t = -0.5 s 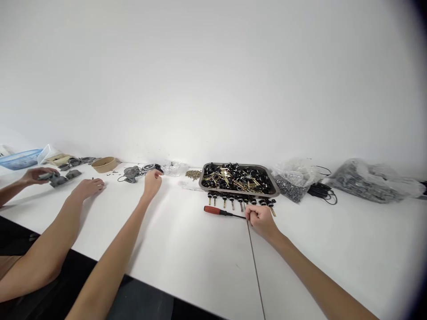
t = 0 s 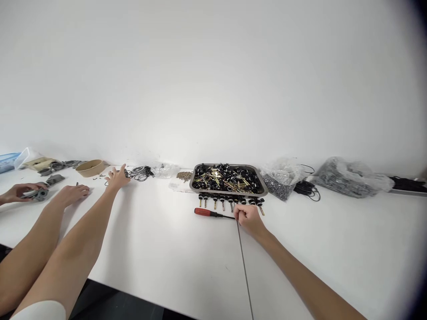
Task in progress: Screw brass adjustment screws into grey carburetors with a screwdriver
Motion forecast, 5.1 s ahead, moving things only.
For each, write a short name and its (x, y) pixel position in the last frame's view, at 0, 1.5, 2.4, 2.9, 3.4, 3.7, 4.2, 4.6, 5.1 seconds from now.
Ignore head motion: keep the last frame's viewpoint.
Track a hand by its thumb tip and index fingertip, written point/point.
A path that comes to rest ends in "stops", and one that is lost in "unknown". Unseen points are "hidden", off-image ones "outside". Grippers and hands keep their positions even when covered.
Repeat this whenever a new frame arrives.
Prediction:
grey carburetor: (117, 176) (219, 216) (219, 233) (223, 229) stops
left hand: (130, 178)/(125, 166) (217, 213)/(219, 201) (184, 191)/(186, 189) (186, 192)/(186, 191) (201, 201)/(201, 201) (201, 205)/(203, 204) (201, 201)/(202, 194) (201, 201)/(201, 195) (199, 199)/(198, 196)
right hand: (242, 215)/(238, 221) (225, 222)/(227, 211) (220, 239)/(220, 228) (223, 236)/(222, 223) stops

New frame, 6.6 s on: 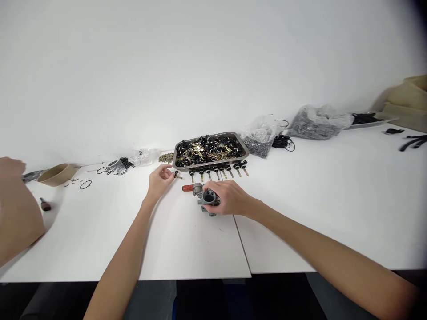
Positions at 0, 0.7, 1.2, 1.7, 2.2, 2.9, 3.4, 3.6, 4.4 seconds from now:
brass shaft screw with black head: (177, 175) (191, 190) (190, 191) (187, 192) (188, 194) (192, 196) stops
left hand: (176, 174)/(173, 168) (188, 190)/(191, 182) (187, 190)/(192, 182) (183, 191)/(191, 184) (183, 193)/(191, 185) (193, 191)/(196, 188) (190, 195)/(191, 197) stops

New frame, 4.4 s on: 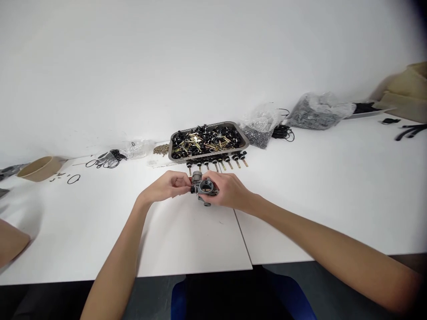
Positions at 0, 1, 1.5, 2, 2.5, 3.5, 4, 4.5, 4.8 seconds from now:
red-handled screwdriver: (189, 180) (189, 180) (189, 180) (189, 180) (188, 180) (133, 152) (134, 161) (139, 165) (138, 165)
left hand: (190, 188)/(188, 191) (194, 188)/(181, 191) (192, 189)/(180, 192) (176, 165)/(169, 172) (194, 184)/(192, 179) (126, 158)/(127, 160) (128, 164)/(123, 172) (131, 166)/(125, 171) (131, 166)/(126, 171)

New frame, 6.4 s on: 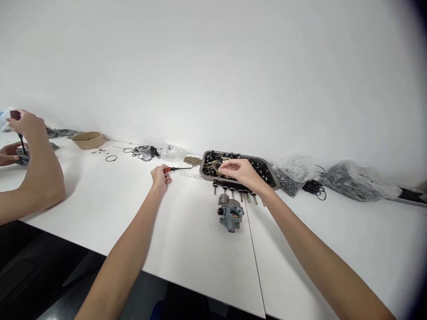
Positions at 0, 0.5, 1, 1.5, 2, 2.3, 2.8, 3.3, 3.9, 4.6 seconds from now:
red-handled screwdriver: (175, 169) (178, 168) (182, 168) (181, 169) (182, 169) (182, 169) (182, 168) (183, 162) (218, 179) (223, 183)
small brass disc: (219, 172) (243, 200) (239, 201) (239, 211) (238, 212) (239, 212) (241, 213) (242, 213) (237, 212) (237, 212)
tiny brass screw: (192, 168) (197, 167) (200, 167) (200, 168) (201, 168) (201, 168) (202, 167) (201, 160) (246, 191) (249, 193)
left hand: (169, 167)/(162, 169) (172, 167)/(167, 169) (175, 167)/(169, 170) (176, 168)/(169, 170) (176, 168)/(170, 170) (177, 168)/(170, 170) (176, 168)/(170, 170) (178, 163)/(169, 166) (211, 176)/(202, 179) (215, 179)/(207, 182)
right hand: (219, 169)/(219, 171) (244, 198)/(241, 200) (245, 205)/(242, 197) (245, 212)/(241, 211) (243, 213)/(239, 210) (242, 210)/(237, 204) (241, 209)/(236, 204) (242, 209)/(236, 204) (243, 197)/(243, 190) (244, 195)/(245, 195)

